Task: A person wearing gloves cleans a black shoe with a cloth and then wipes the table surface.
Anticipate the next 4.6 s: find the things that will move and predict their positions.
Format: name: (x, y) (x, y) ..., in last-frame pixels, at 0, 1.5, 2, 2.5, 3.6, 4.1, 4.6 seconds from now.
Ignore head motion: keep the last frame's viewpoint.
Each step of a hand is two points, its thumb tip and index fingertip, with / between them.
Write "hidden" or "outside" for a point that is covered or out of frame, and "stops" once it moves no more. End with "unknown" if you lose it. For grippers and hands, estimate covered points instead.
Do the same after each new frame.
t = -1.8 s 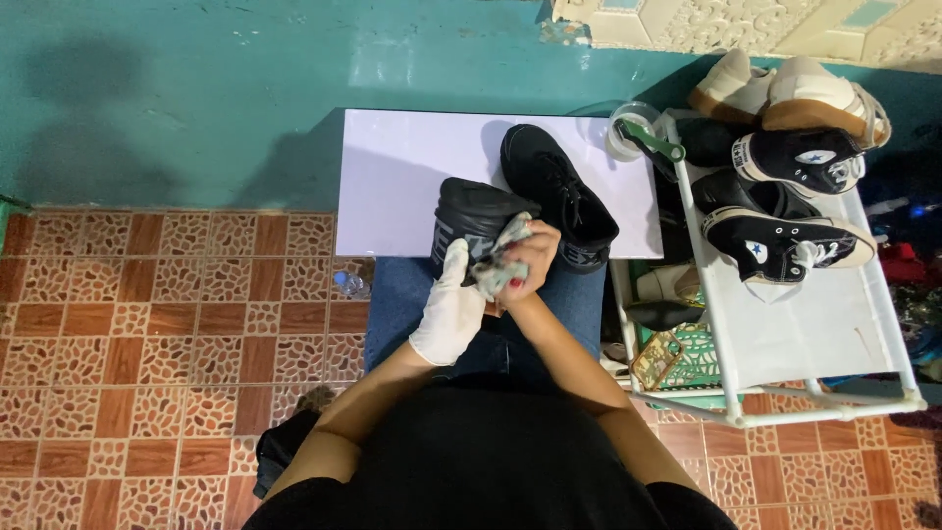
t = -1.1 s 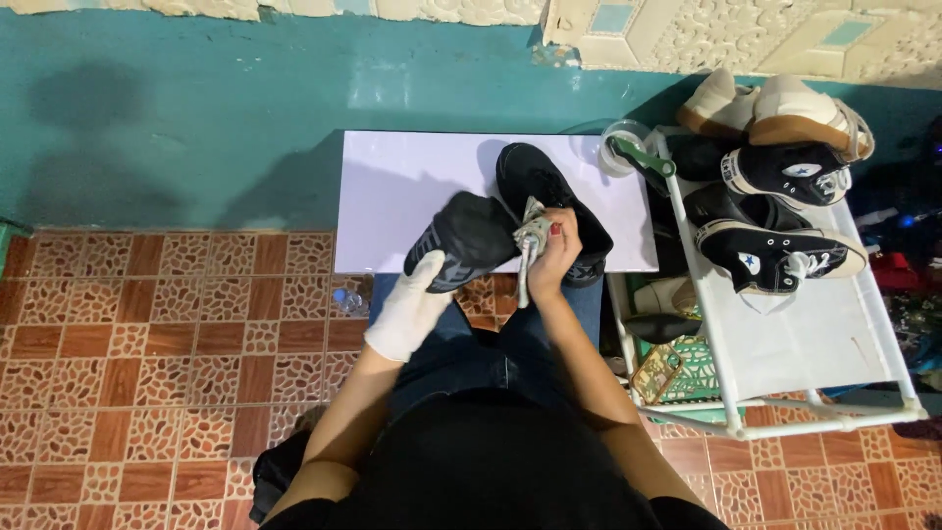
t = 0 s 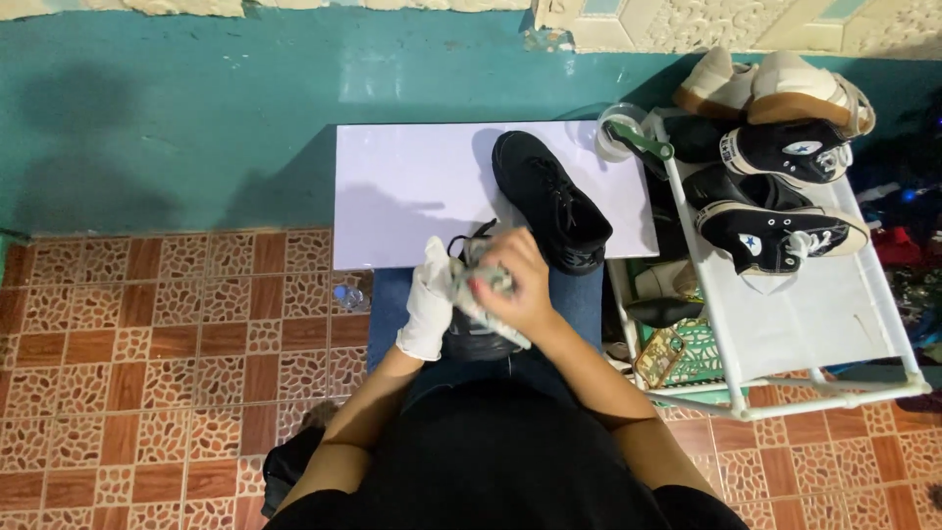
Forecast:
black sneaker: (480, 306) (464, 272) (452, 281) (450, 281) (418, 206) (423, 190) (423, 190)
pale green patterned cloth: (483, 289) (469, 313) (491, 273) (486, 263) (538, 275) (527, 294) (547, 287)
left hand: (435, 244)/(465, 272) (397, 237)/(419, 266) (381, 254)/(417, 254) (383, 256)/(420, 253) (473, 240)/(447, 254) (528, 236)/(525, 213) (544, 255)/(515, 254)
right hand: (469, 285)/(481, 277) (467, 320)/(469, 311) (510, 273)/(496, 264) (507, 251)/(494, 242) (563, 260)/(545, 253) (543, 291)/(534, 273) (557, 295)/(552, 271)

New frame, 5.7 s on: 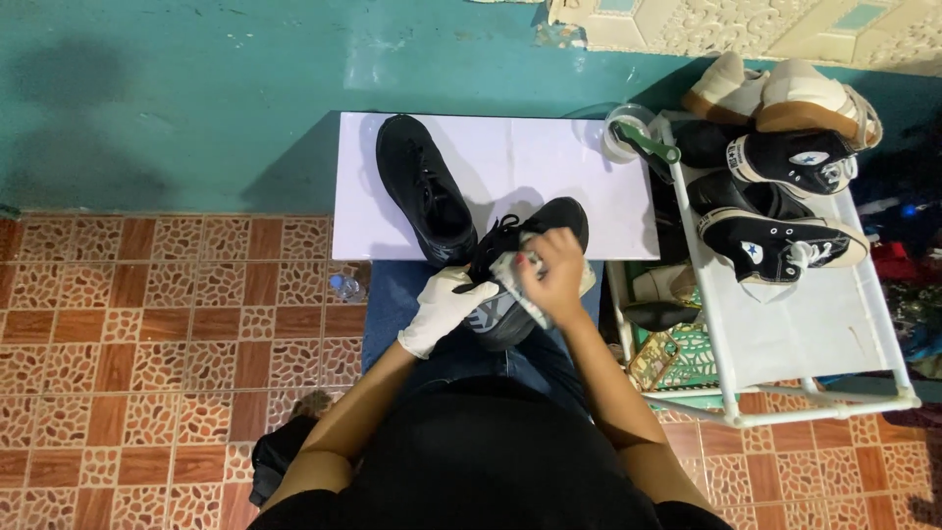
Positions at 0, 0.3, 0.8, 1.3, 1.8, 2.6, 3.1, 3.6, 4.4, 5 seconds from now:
black sneaker: (425, 190) (425, 190) (425, 190) (425, 190) (425, 190) (425, 190) (425, 190) (425, 190) (442, 197) (494, 185)
black sneaker: (518, 268) (519, 277) (522, 275) (525, 274) (525, 264) (499, 203) (511, 162) (522, 157) (508, 178) (568, 186)
pale green patterned cloth: (524, 281) (552, 238) (542, 249) (566, 239) (581, 223) (561, 257) (605, 217) stops
left hand: (491, 280)/(475, 295) (497, 279)/(478, 292) (502, 286)/(489, 291) (508, 283)/(492, 286) (499, 266)/(487, 269) (458, 209)/(453, 223) (533, 206)/(507, 236) (506, 205)/(495, 186) (439, 241)/(426, 230) (478, 247)/(463, 191)
right hand: (522, 251)/(531, 252) (560, 205)/(564, 213) (548, 218)/(552, 225) (577, 200)/(578, 216) (593, 203)/(591, 217) (549, 230)/(560, 234) (631, 188)/(630, 194) (549, 211)/(562, 181) (521, 227)/(535, 195) (562, 262)/(593, 208)

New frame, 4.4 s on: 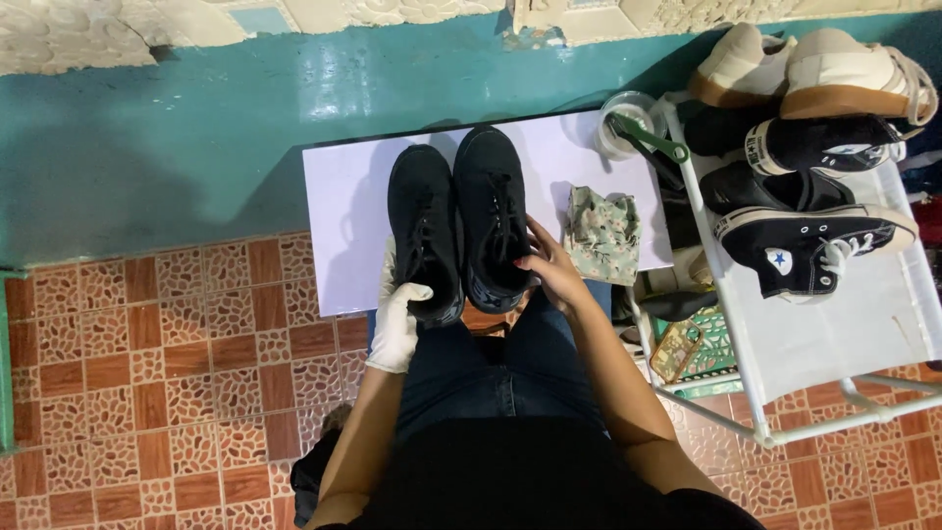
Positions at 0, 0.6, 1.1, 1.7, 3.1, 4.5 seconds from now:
black sneaker: (425, 231) (478, 227) (660, 244) (919, 322) (840, 310) (840, 310)
black sneaker: (492, 218) (559, 230) (745, 296) (919, 380) (857, 381) (857, 381)
pale green patterned cloth: (602, 234) (602, 234) (602, 234) (602, 234) (612, 236) (550, 316)
left hand: (427, 287)/(413, 274) (466, 306)/(443, 243) (599, 332)/(610, 244) (800, 357)/(885, 297) (603, 217)/(618, 196) (515, 306)/(511, 281)
right hand: (515, 261)/(528, 215) (563, 301)/(592, 236) (697, 372)/(763, 316) (817, 428)/(876, 409) (674, 322)/(694, 310) (569, 263)/(559, 233)

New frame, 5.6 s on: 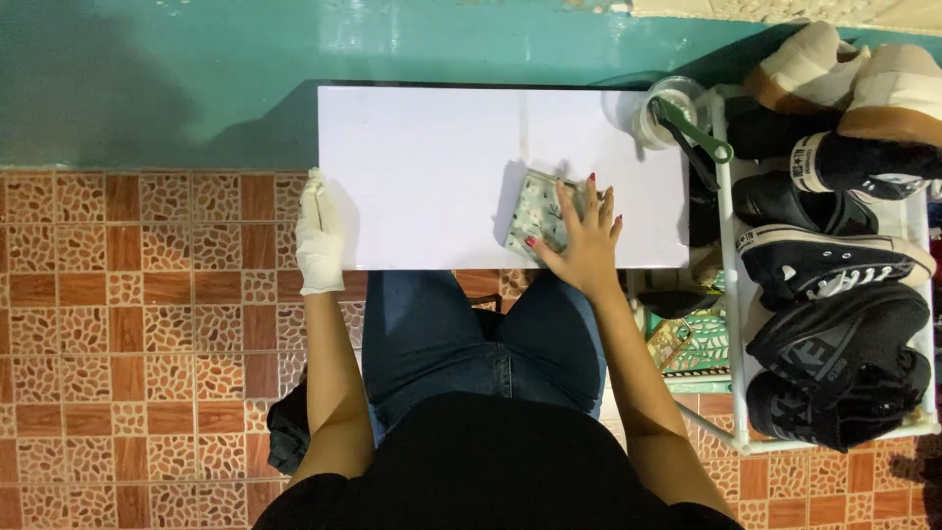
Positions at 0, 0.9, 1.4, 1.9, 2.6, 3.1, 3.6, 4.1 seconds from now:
pale green patterned cloth: (548, 215) (385, 128) (504, 119) (563, 126) (583, 123) (598, 182) (674, 190) (602, 204)
left hand: (325, 191)/(315, 177) (345, 194)/(319, 169) (361, 187)/(332, 149) (415, 193)/(391, 156) (427, 190)/(412, 150) stops
right hand: (528, 244)/(558, 185) (354, 172)/(337, 127) (465, 144)/(473, 106) (519, 144)/(538, 106) (541, 139)/(556, 102) (553, 201)/(569, 168) (642, 187)/(668, 171) (558, 214)/(589, 180)

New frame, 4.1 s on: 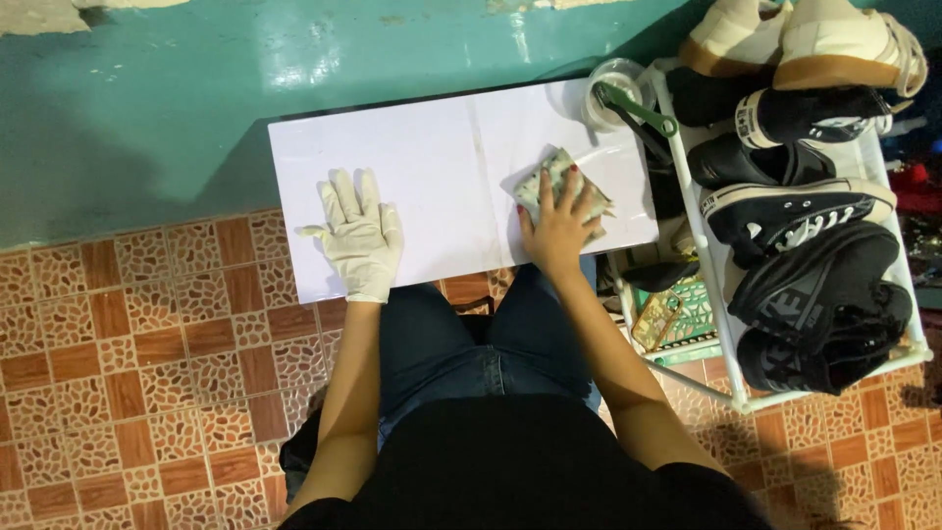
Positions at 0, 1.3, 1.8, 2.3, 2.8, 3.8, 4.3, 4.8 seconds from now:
pale green patterned cloth: (561, 193) (465, 226) (613, 218) (528, 221) (580, 197) (390, 250) (356, 205) (308, 152)
left hand: (388, 211)/(366, 174) (391, 220)/(367, 184) (388, 225)/(364, 192) (388, 223)/(364, 190) (369, 229)/(338, 198) (318, 243)/(288, 220) (301, 227)/(285, 215) (291, 228)/(277, 214)
right hand: (523, 210)/(547, 171) (431, 247)/(434, 206) (576, 224)/(597, 195) (488, 232)/(508, 196) (544, 203)/(557, 174) (378, 275)/(368, 238) (363, 234)/(343, 210) (318, 183)/(295, 154)

